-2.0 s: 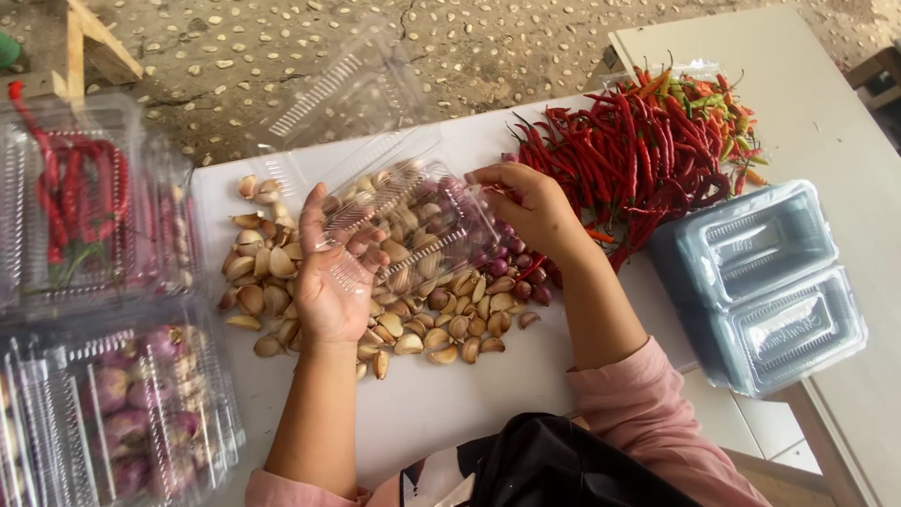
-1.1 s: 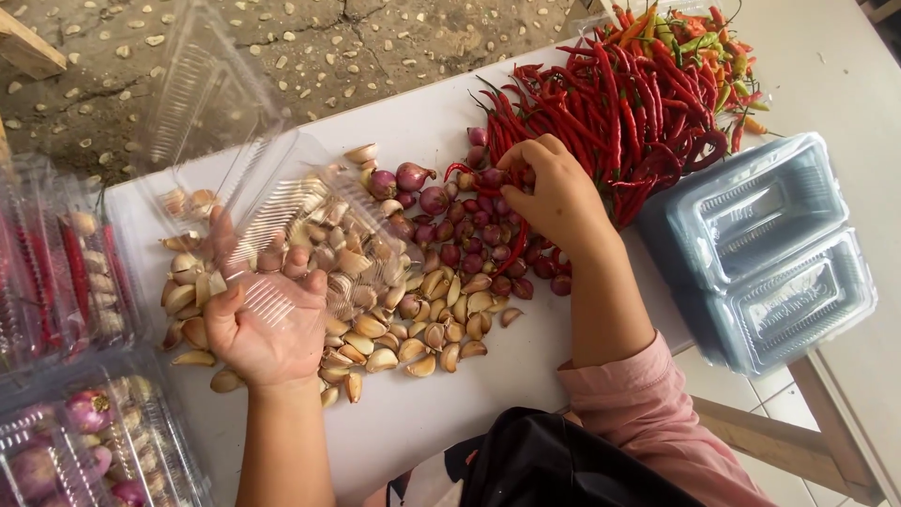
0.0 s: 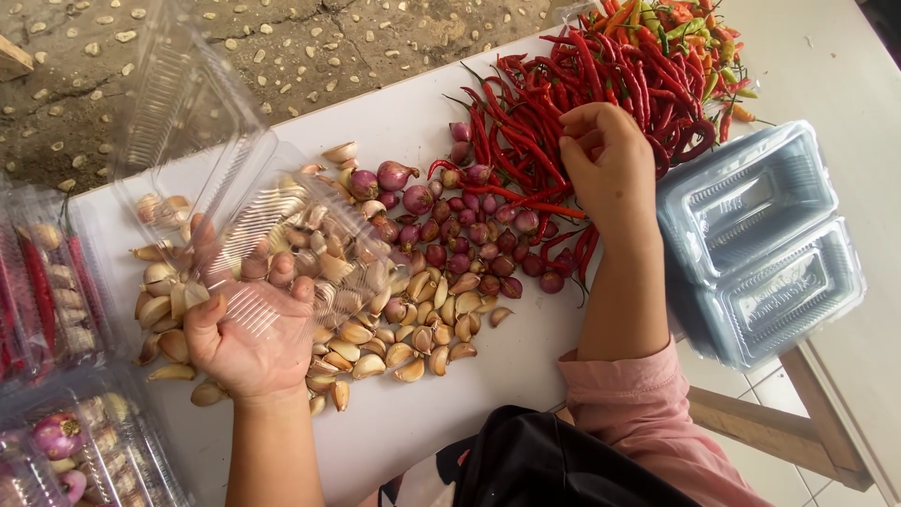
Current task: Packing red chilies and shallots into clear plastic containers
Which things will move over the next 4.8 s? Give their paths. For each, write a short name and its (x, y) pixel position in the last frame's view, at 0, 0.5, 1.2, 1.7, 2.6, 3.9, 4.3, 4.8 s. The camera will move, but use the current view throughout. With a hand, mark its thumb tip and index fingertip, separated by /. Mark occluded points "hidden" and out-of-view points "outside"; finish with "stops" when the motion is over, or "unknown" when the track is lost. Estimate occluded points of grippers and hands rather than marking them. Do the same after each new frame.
clear plastic clamshell container: (258, 197) (328, 223) (357, 217) (333, 222) (328, 221) (351, 235) (350, 226) (338, 221)
straight red chili: hidden (523, 139) (388, 297) (401, 278) (381, 285) (398, 293) (391, 297) (391, 285)
curved red chili: hidden hidden hidden hidden (475, 187) (382, 269) (381, 285) (380, 274)
left hand: (214, 302)/(199, 223) (261, 313)/(268, 218) (269, 283)/(299, 208) (247, 287)/(280, 216) (223, 292)/(267, 214) (267, 286)/(317, 224) (271, 292)/(318, 218) (224, 280)/(293, 225)
right hand: (567, 147)/(565, 122) (535, 158)/(540, 137) (402, 282)/(412, 277) (562, 130)/(555, 125) (509, 181)/(512, 162) (432, 249)/(419, 253) (431, 256)/(413, 257) (546, 127)/(539, 114)

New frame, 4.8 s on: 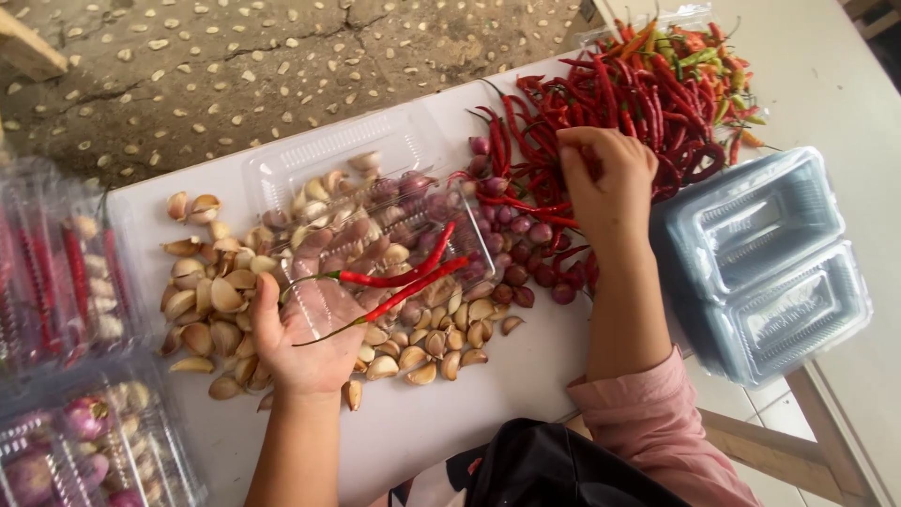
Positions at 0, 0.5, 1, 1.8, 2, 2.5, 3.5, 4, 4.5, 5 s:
clear plastic clamshell container: (369, 225) (375, 224) (387, 226) (395, 238) (385, 231) (373, 218) (388, 234) (386, 233) (387, 234) (379, 233)
straight red chili: (415, 289) (424, 291) (428, 294) (422, 319) (415, 305) (408, 302) (427, 300) stops
curved red chili: (405, 277) (414, 282) (423, 285) (419, 298) (407, 287) (400, 284) (415, 292) stops
wavy red chili: hidden hidden hidden (417, 325) (414, 304) (407, 284) (402, 243) (414, 241) (406, 242) (395, 244)
left hand: (262, 275)/(327, 227) (286, 291)/(331, 233) (302, 289)/(331, 231) (331, 285)/(362, 252) (315, 285)/(354, 240) (305, 288)/(345, 231) (297, 290)/(350, 238) (309, 294)/(351, 238) (313, 299)/(356, 242) (302, 297)/(349, 234)
right hand: (566, 145)/(560, 133) (541, 201)/(542, 180) (602, 146)/(636, 113) (364, 265)/(334, 231) (414, 269)/(403, 241) (437, 292)/(431, 274) (450, 239)/(436, 238) (450, 249)/(444, 223) (436, 246)/(436, 235) (464, 254)/(452, 245)

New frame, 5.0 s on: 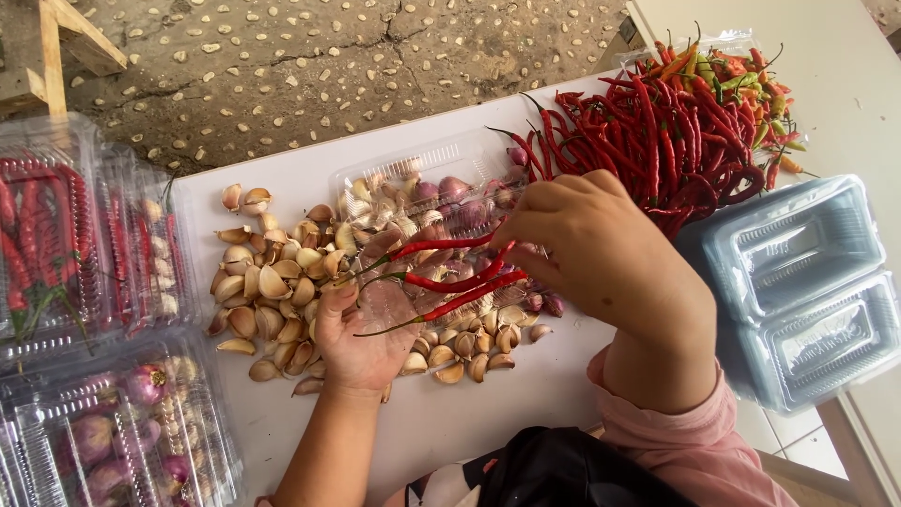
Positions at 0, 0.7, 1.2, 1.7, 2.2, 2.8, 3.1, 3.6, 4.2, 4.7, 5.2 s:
clear plastic clamshell container: (429, 232) (424, 228) (419, 223) (424, 223) (411, 224) (419, 229) (424, 224) (412, 219) (427, 220) (412, 225) (417, 229)
straight red chili: (469, 296) (462, 293) (466, 274) (472, 280) (452, 289) (454, 296) (456, 294) (450, 279) (471, 278) (457, 286) (462, 287)
curved red chili: (459, 286) (451, 271) (449, 259) (458, 264) (443, 267) (443, 270) (444, 269) (433, 256) (456, 260) (446, 265) (450, 269)
wavy red chili: (443, 244) (435, 241) (434, 230) (443, 233) (432, 235) (436, 240) (435, 239) (417, 226) (441, 230) (431, 233) (437, 239)
slender red chili: hidden hidden (557, 217) (586, 230) (541, 258) (475, 275) (457, 283) (447, 269) (464, 270) (454, 275) (457, 280)
orange-red chili: (614, 240) (614, 240) (614, 240) (614, 240) (614, 240) (614, 240) (614, 240) (614, 240) (559, 219) (572, 205) (557, 193)
left hand: (355, 287)/(400, 232) (350, 287)/(394, 232) (352, 289)/(380, 228) (357, 288)/(400, 228) (339, 292)/(391, 231) (358, 284)/(404, 229) (360, 286)/(406, 232) (338, 289)/(389, 232) (356, 286)/(399, 227) (334, 292)/(375, 238) (349, 286)/(399, 232)
right hand: (509, 258)/(497, 249) (503, 258)/(487, 246) (600, 230)/(580, 215) (590, 208)/(590, 198) (525, 283)/(505, 261) (490, 278)/(492, 262) (488, 284)/(476, 272) (590, 213)/(576, 205) (569, 224)/(568, 201) (575, 211)/(570, 199) (562, 191)/(542, 168)

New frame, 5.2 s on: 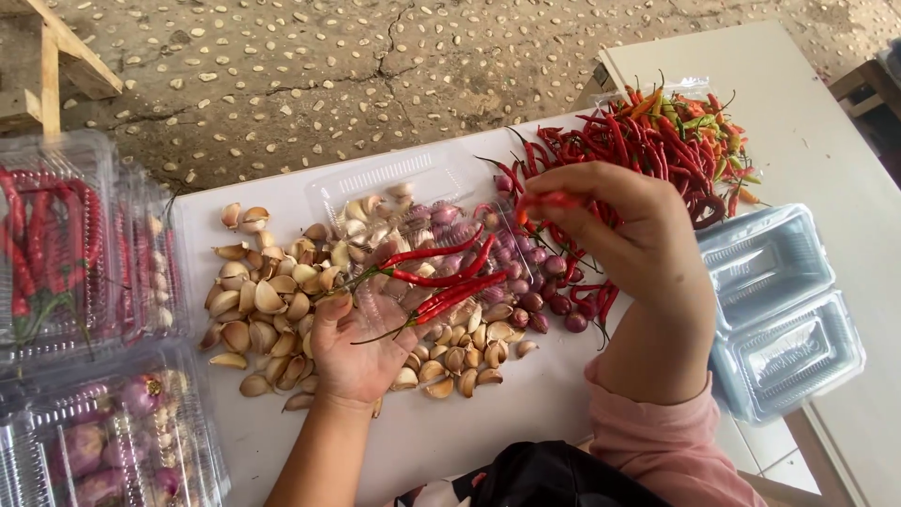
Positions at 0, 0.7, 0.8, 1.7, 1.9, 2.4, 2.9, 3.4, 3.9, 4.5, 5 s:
clear plastic clamshell container: (415, 242) (401, 242) (418, 252) (416, 245) (420, 251) (419, 249) (419, 244) (436, 249) stops
curved red chili: (445, 280) (426, 274) (426, 274) (424, 282) (424, 283) (423, 286) (440, 281) (453, 279) stops
wavy red chili: (434, 252) (412, 247) (429, 254) (416, 259) (420, 257) (415, 258) (431, 254) (443, 255) stops
orange-red chili: (546, 201) (496, 232) (440, 275) (413, 281) (418, 295) (415, 308) (433, 297) (437, 299) (438, 302) stops
thin red chili: hidden hidden hidden hidden hidden hidden hidden hidden hidden (533, 164) (553, 145)
left hand: (351, 295)/(398, 245) (338, 290)/(382, 247) (351, 289)/(400, 244) (351, 286)/(398, 252) (341, 290)/(391, 248) (360, 316)/(395, 255) (361, 305)/(397, 263) (375, 302)/(397, 249) (374, 299)/(402, 249) stops
right hand: (548, 207)/(530, 187) (541, 254)/(536, 233) (489, 267)/(474, 245) (449, 272)/(439, 273) (459, 287)/(447, 283) (460, 291)/(439, 290) (493, 242)/(480, 241) (545, 201)/(549, 185) (580, 186)/(577, 171) (528, 185)/(529, 188) (556, 188)/(551, 178)

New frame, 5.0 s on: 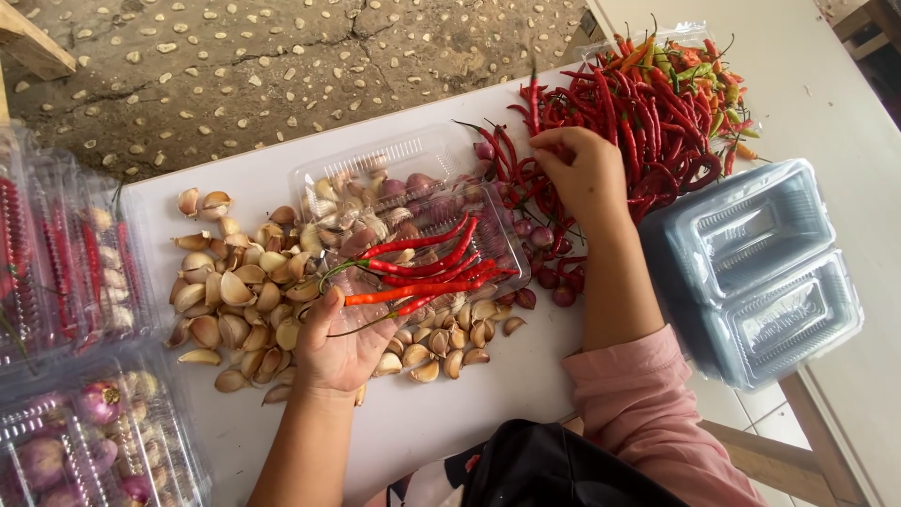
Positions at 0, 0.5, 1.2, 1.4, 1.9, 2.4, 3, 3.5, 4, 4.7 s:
clear plastic clamshell container: (408, 232) (396, 228) (403, 228) (403, 227) (383, 216) (386, 222) (404, 225) (406, 225) (407, 227) (380, 222)
straight red chili: (427, 299) (425, 297) (426, 299) (428, 299) (413, 289) (416, 291) (432, 300) (431, 298) (433, 301) (405, 281)
curved red chili: (425, 269) (419, 266) (413, 262) (411, 260) (407, 257) (411, 261) hidden hidden hidden hidden
wavy red chili: (417, 242) (415, 242) (413, 241) (412, 242) (394, 231) (399, 232) hidden hidden hidden hidden
orange-red chili: (412, 292) (420, 286) (421, 286) (421, 288) (394, 281) (397, 284) (427, 289) (421, 287) (422, 290) (387, 275)
thin red chili: (534, 106) (426, 239) (411, 256) (415, 256) (397, 247) (401, 249) hidden hidden hidden hidden
thin red chili: (493, 148) (493, 148) (493, 148) (493, 148) (493, 148) (499, 150) (426, 235) (443, 224) (438, 228) (401, 205)
left hand: (334, 282)/(364, 233) (352, 290)/(380, 246) (347, 289)/(397, 235) (351, 286)/(398, 236) (305, 288)/(349, 229) (306, 283)/(356, 234) (356, 296)/(388, 234) (356, 288)/(378, 230) (357, 296)/(381, 233) (302, 285)/(349, 236)
right hand: (538, 154)/(532, 143) (467, 233)/(460, 226) (450, 252)/(441, 250) (463, 241)/(452, 239) (532, 163)/(529, 154) (512, 169)/(511, 139) (469, 222)/(469, 215) (480, 205)/(471, 209) (472, 234)/(462, 216) (546, 181)/(543, 166)

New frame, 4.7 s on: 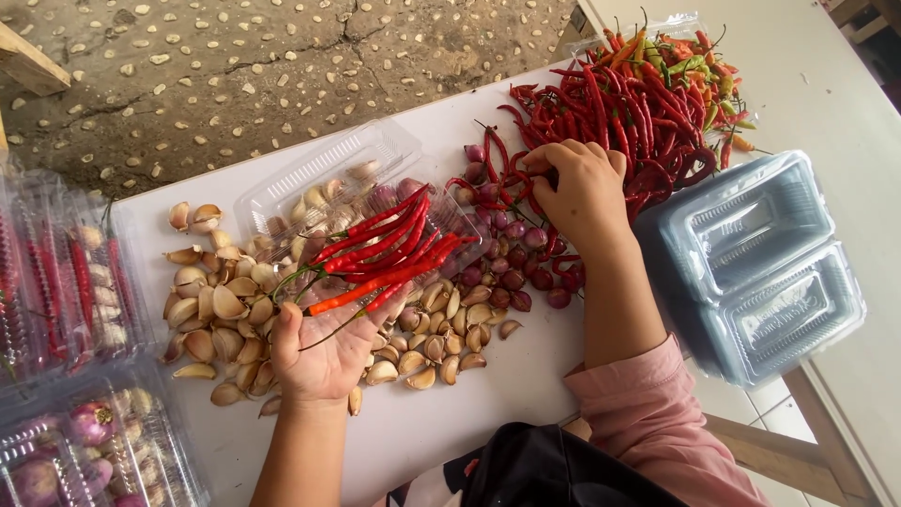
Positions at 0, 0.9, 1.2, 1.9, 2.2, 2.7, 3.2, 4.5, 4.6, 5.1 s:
clear plastic clamshell container: (363, 232) (396, 237) (394, 238) (418, 247) (422, 242) (414, 273) (385, 267) outside outside outside
straight red chili: (391, 292) (417, 311) (416, 312) (424, 326) (430, 343) hidden hidden hidden hidden hidden
orange-red chili: (373, 286) (407, 299) (407, 300) (412, 314) (418, 329) (398, 300) (393, 302) outside outside outside
thin red chili: (383, 215) (426, 236) (424, 238) (438, 250) (438, 272) hidden hidden hidden hidden hidden
hooked red chili: (518, 176) (486, 177) (439, 279) (458, 292) (463, 312) hidden hidden hidden hidden hidden
left hand: (286, 299)/(333, 248) (334, 306)/(364, 244) (341, 306)/(374, 245) (335, 329)/(366, 271) (323, 358)/(378, 256) (321, 312)/(388, 252) (385, 344)/(356, 271) unknown
right hand: (536, 182)/(532, 167) (528, 172)/(545, 141) (468, 258)/(466, 229) (512, 155)/(495, 154) (597, 141)/(494, 118) (476, 277)/(459, 224) (481, 224)/(467, 141) outside outside outside

